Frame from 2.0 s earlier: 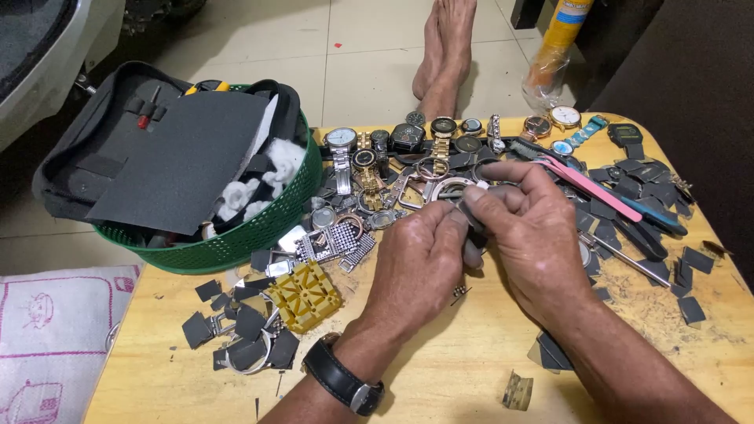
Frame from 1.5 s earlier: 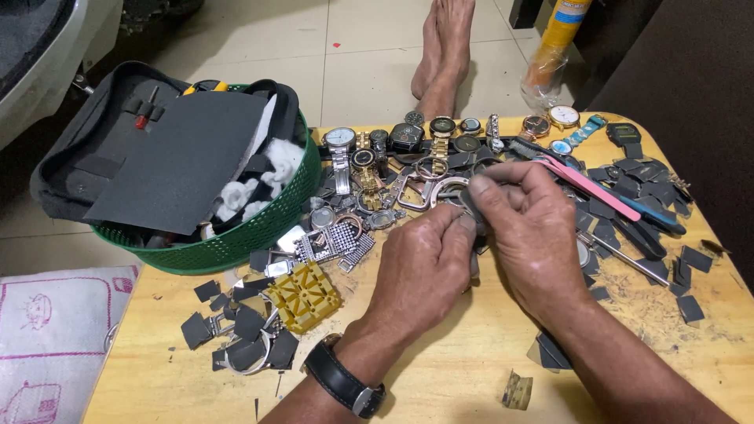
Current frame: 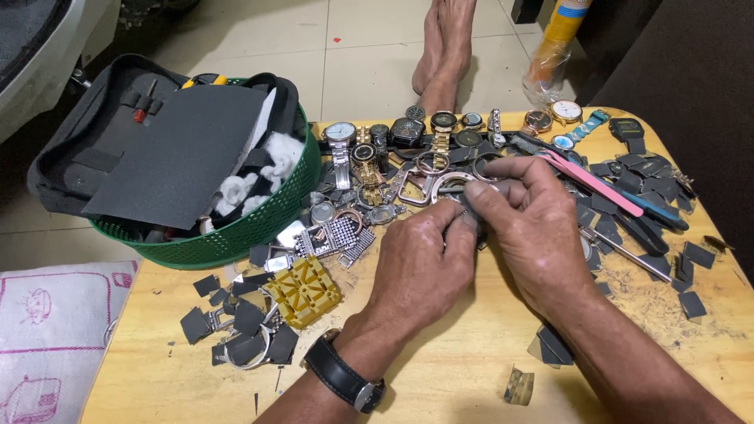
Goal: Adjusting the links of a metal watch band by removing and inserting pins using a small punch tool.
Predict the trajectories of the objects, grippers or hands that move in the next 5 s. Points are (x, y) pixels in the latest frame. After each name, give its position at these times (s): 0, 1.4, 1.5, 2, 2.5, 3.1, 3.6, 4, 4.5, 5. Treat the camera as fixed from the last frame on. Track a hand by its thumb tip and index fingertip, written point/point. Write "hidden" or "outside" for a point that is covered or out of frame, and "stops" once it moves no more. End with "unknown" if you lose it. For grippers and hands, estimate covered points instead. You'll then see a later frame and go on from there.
round watch case with silver mesh band: (467, 212) (463, 207) (472, 217) (458, 203) (455, 201) (455, 191) (451, 198) (450, 198) (463, 206) (467, 203)
small dark sandpaper piece: (470, 205) (468, 207) (472, 201) (463, 201) (460, 205) (467, 182) (458, 197) (458, 198) (466, 200) (484, 195)
left hand: (467, 225)/(475, 243) (466, 222)/(473, 240) (475, 229)/(479, 250) (458, 214)/(469, 223) (465, 216)/(475, 230) (465, 216)/(475, 228) (450, 207)/(467, 204) (452, 203)/(467, 211) (461, 220)/(480, 225) (457, 211)/(474, 217)
right hand: (478, 195)/(484, 166) (473, 200)/(479, 166) (480, 187)/(487, 170) (471, 196)/(466, 171) (468, 201)/(470, 167) (472, 197)/(471, 167) (463, 203)/(463, 174) (463, 200)/(471, 193) (471, 188)/(481, 187) (490, 181)/(502, 176)

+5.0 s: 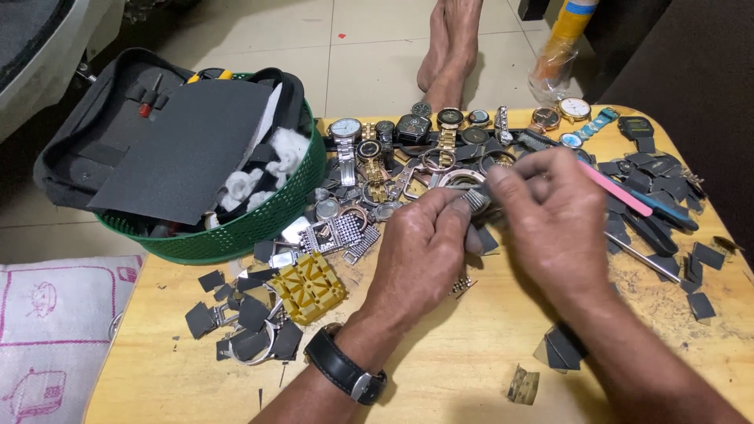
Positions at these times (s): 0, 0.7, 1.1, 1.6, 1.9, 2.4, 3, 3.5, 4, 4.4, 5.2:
round watch case with silver mesh band: (474, 201) (468, 197) (467, 193) (467, 194) (467, 193) (468, 195) (470, 197) (468, 195) (444, 198) (434, 189) (437, 216)
small dark sandpaper piece: (491, 193) (560, 211) (564, 205) (555, 203) (555, 204) (557, 220) (553, 218) (505, 185) (477, 212) (467, 216) (508, 194)
pink tweezers: (608, 186) (608, 186) (608, 186) (608, 186) (608, 186) (584, 164) (600, 182) stops
thin metal rod tool: (639, 257) (639, 257) (639, 257) (539, 207) (535, 203) (568, 191) (593, 204) (631, 222) stops
left hand: (463, 209)/(481, 215) (462, 207)/(475, 198) (460, 205)/(475, 205) (462, 206)/(475, 202) (464, 206)/(476, 200) (463, 209)/(477, 205) (465, 209)/(476, 206) (463, 208)/(480, 203) (465, 211)/(454, 182) (449, 202)/(435, 171) (461, 213)/(418, 142)
right hand: (498, 179)/(510, 174) (562, 232)/(587, 197) (567, 219)/(579, 215) (573, 216)/(580, 203) (559, 218)/(565, 219) (589, 212)/(611, 168) (553, 235)/(566, 206) (526, 193)/(516, 189) (485, 222)/(485, 196) (464, 247)/(465, 192) (520, 190)/(513, 205)

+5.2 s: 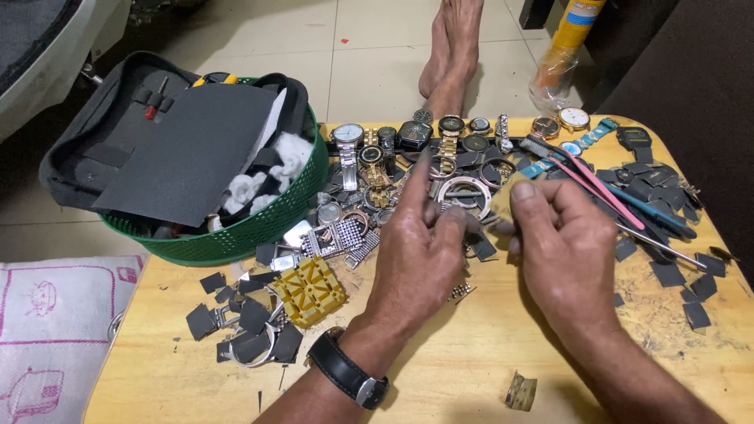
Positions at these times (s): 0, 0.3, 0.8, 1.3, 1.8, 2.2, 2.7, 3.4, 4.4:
round watch case with silver mesh band: (438, 219) (436, 224) (435, 219) (435, 216) (449, 211) (452, 211) (454, 212) (395, 209) (395, 209)
rectangular watch case with silver link band: (333, 238) (333, 238) (333, 238) (333, 238) (333, 238) (333, 238) (333, 238) (346, 224) (446, 217)
small dark sandpaper piece: (508, 198) (478, 197) (480, 205) (477, 210) (476, 207) (478, 206) (488, 210) (485, 203) (480, 204)
left hand: (462, 216)/(420, 146) (462, 219)/(473, 205) (463, 218)/(466, 207) (464, 212)/(466, 192) (465, 218)/(472, 186) (467, 221)/(465, 185) (465, 217)/(468, 193) (357, 213)/(353, 200) (440, 179)/(444, 199)
right hand: (520, 195)/(512, 209) (486, 214)/(475, 204) (479, 226)/(478, 207) (485, 224)/(470, 204) (485, 220)/(478, 208) (483, 219)/(480, 213) (501, 204)/(498, 194) (495, 199)/(484, 202) (494, 211)/(491, 203)

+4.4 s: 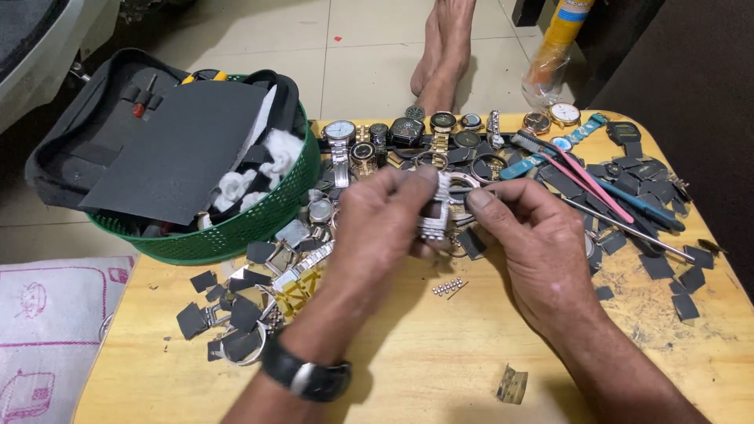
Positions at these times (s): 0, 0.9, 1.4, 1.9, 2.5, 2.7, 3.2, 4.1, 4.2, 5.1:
rectangular watch case with silver link band: (435, 214) (480, 227) (466, 232) (466, 226) (464, 226) (463, 227) (465, 227) (464, 227) (474, 235) (461, 222)
small dark sandpaper piece: (470, 201) (486, 199) (466, 198) (470, 201) (463, 203) (462, 204) (465, 200) (465, 207) stops
left hand: (429, 177)/(433, 197) (471, 219)/(468, 205) (451, 202)/(461, 224) (450, 205)/(460, 223) (447, 201)/(458, 217) (449, 202)/(457, 219) (458, 208)/(460, 225) (450, 210)/(460, 223) (458, 217)/(462, 242) (448, 210)/(456, 220)
right hand: (484, 208)/(481, 200) (492, 195)/(493, 178) (475, 206)/(467, 188) (479, 204)/(479, 190) (472, 214)/(470, 198) (473, 213)/(470, 198) (475, 212)/(473, 195) (476, 217)/(471, 203) (481, 212)/(477, 196) (476, 218)/(474, 205)

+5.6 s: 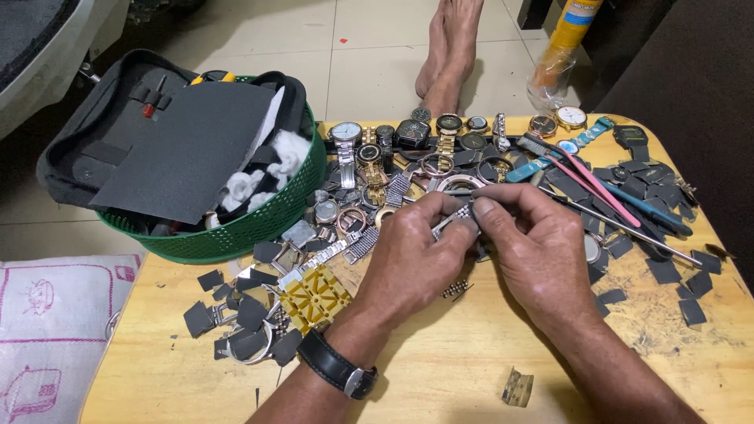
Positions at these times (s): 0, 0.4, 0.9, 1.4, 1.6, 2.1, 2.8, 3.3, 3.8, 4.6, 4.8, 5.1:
rectangular watch case with silver link band: (452, 223) (447, 221) (447, 219) (460, 221) (460, 222) (461, 220) (468, 225) (464, 221) (462, 217) (444, 221) stops
left hand: (467, 230)/(473, 216) (470, 219)/(471, 220) (461, 218)/(468, 215) (454, 208)/(463, 220) (453, 206)/(456, 228) (451, 206)/(454, 227) (456, 212)/(462, 230) (450, 211)/(461, 220) (450, 204)/(453, 229) (463, 224)/(467, 221) (452, 219)/(460, 216) (456, 222)/(461, 219)

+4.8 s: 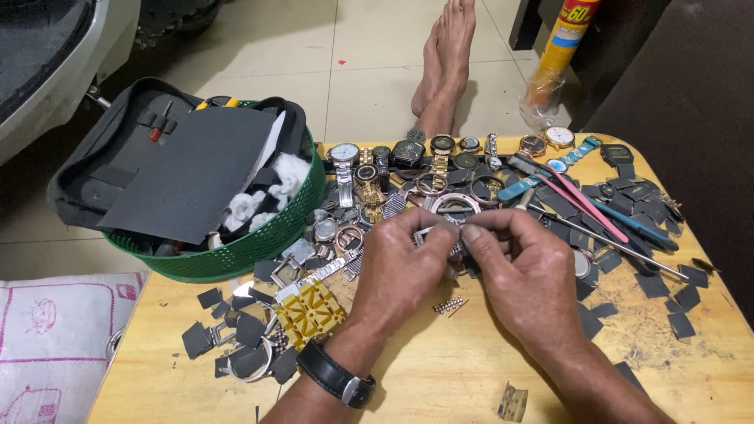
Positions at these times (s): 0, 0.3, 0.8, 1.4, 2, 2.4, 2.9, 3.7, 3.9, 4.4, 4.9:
rectangular watch case with silver link band: (438, 238) (439, 238) (445, 235) (456, 241) (464, 249) (458, 240) (463, 243) (459, 246) (462, 251) (466, 250) (457, 235)
left hand: (447, 237)/(455, 234) (452, 240)/(456, 237) (449, 233)/(456, 232) (450, 234)/(460, 239) (454, 239)/(466, 241) (451, 231)/(461, 232) (456, 235)/(466, 236) (454, 231)/(460, 238) (458, 237)/(463, 249) (461, 237)/(469, 242) (453, 223)/(460, 230)

